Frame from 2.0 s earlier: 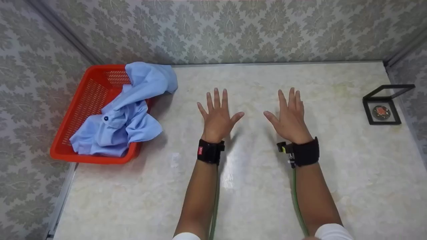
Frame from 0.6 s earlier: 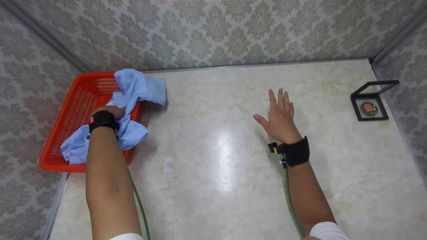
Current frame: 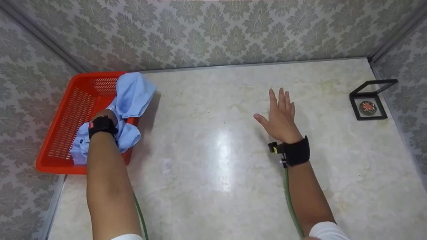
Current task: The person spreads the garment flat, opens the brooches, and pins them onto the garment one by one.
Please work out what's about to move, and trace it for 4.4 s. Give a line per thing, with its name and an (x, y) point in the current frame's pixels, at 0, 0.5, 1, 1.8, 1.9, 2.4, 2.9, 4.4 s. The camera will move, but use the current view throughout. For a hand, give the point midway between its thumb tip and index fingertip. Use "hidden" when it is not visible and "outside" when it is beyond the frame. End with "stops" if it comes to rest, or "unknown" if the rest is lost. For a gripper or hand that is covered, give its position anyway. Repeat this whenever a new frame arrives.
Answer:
light blue short-sleeved shirt: hidden (118, 113) (121, 102) (180, 94) (189, 95) (227, 108) (239, 118) (242, 122)

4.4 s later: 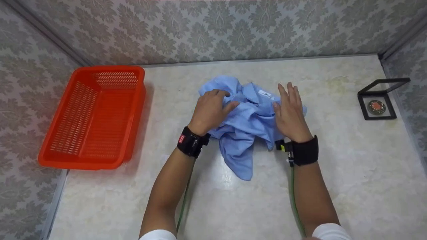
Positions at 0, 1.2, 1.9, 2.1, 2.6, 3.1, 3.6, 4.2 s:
left hand: (230, 100) (230, 102) (228, 106) stops
right hand: (273, 94) (259, 107) (258, 106) (258, 105) (257, 101) (255, 97) (246, 94) (244, 101)

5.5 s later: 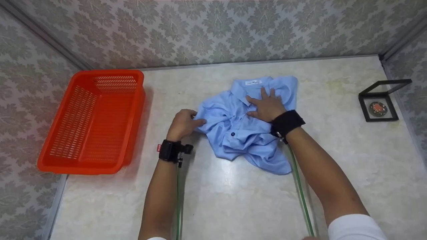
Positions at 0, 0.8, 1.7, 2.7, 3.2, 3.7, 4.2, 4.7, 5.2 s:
left hand: (200, 118) (184, 119) (164, 115) (166, 124) (217, 94) (236, 96) (241, 100) (241, 100) unknown

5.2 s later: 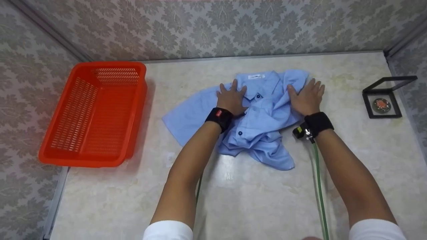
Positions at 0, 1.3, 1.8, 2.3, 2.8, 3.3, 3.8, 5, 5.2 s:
right hand: (294, 83) (294, 96) (306, 99) (321, 101) (326, 101) (341, 105) (344, 112) (249, 99) (249, 100)

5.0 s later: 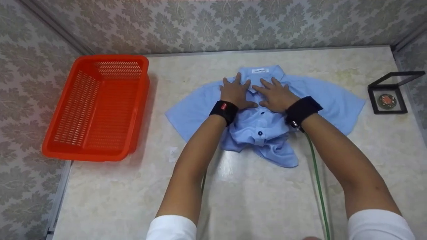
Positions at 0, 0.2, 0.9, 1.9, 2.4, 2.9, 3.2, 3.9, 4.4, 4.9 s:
left hand: (250, 91) (249, 91) (240, 123) (236, 140) (236, 155) (236, 177) (232, 184) (230, 184) (244, 190) (237, 155)

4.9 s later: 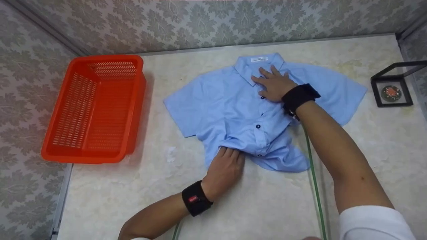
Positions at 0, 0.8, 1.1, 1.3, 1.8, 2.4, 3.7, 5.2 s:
light blue short-sleeved shirt: (256, 117) (255, 118) (256, 121) (255, 124) (256, 129) stops
left hand: (236, 154) (239, 153) (238, 169) (239, 181) (245, 208) (248, 220) (211, 211) (255, 93)

